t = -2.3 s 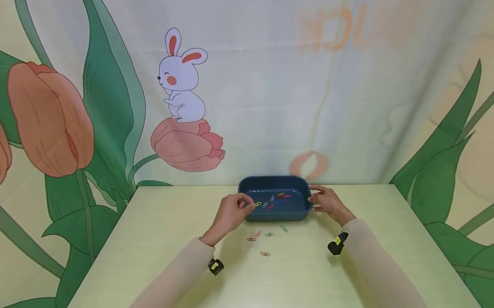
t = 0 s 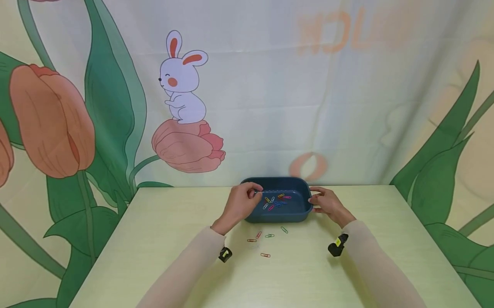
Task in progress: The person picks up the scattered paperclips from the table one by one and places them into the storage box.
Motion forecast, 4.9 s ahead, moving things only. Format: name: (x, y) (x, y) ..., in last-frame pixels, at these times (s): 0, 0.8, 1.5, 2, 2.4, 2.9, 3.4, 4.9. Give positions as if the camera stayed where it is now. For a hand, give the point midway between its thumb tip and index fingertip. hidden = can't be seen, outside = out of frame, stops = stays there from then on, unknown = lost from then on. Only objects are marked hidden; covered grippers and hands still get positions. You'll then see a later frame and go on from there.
red paperclip: (265, 255) (265, 255) (265, 255) (266, 257) (266, 258) (264, 249) (262, 223) (266, 186)
left hand: (255, 187) (260, 218) (259, 243) (258, 246) (257, 247) (255, 238) (256, 216) (259, 182)

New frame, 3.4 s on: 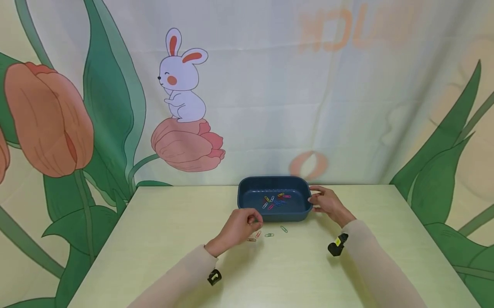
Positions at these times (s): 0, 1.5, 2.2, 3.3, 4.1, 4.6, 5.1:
red paperclip: (262, 223) (266, 185) (268, 185) (276, 210) stops
left hand: (255, 216) (259, 181) (259, 181) (254, 183) (251, 203) (251, 218) (247, 229)

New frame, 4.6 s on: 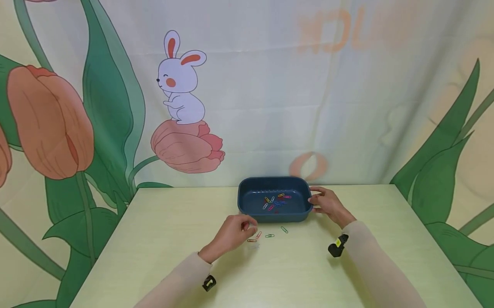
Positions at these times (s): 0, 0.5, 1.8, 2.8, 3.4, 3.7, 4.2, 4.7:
white paperclip: (252, 248) (252, 248) (254, 248) (260, 220) (263, 196) (266, 188) (268, 180) (271, 186)
left hand: (251, 219) (247, 231) (245, 235) (252, 214) (254, 193) (257, 186) (260, 179) (262, 178)

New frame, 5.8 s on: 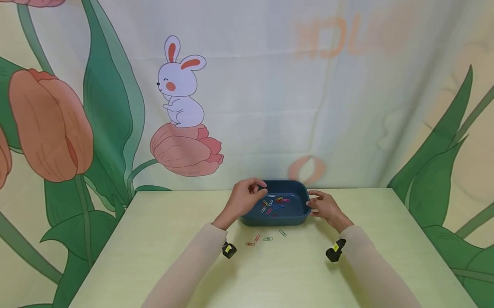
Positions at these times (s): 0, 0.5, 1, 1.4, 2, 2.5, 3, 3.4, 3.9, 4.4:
red paperclip: (250, 244) (250, 244) (250, 244) (250, 244) (250, 244) (251, 244) (250, 241) (249, 227) (252, 204) (257, 191)
left hand: (259, 185) (254, 196) (250, 211) (248, 227) (244, 230) (243, 235) (240, 232) (243, 218) (244, 201) (250, 189)

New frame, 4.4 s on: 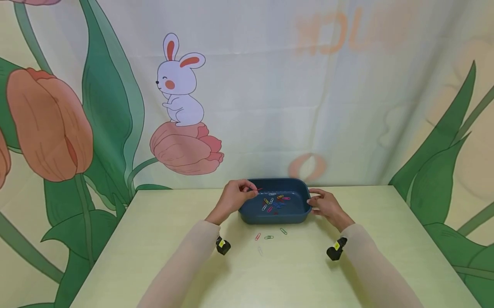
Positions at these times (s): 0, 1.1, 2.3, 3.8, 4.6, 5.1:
red paperclip: (258, 189) (281, 204) stops
left hand: (251, 188) (256, 179) (252, 199) (254, 236) (252, 241) (251, 235)

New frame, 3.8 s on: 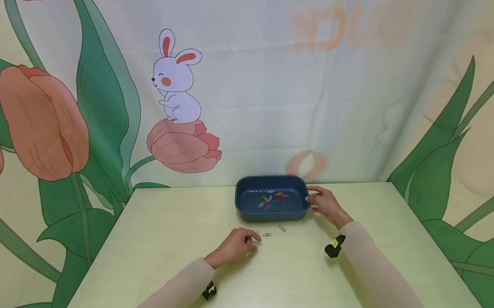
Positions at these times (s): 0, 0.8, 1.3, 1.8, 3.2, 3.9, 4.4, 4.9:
white paperclip: (259, 249) (261, 250) (259, 247) (260, 219) (262, 179) (270, 192) stops
left hand: (252, 234) (250, 239) (249, 233) (250, 212) (253, 177) (253, 174) (256, 175) (256, 182)

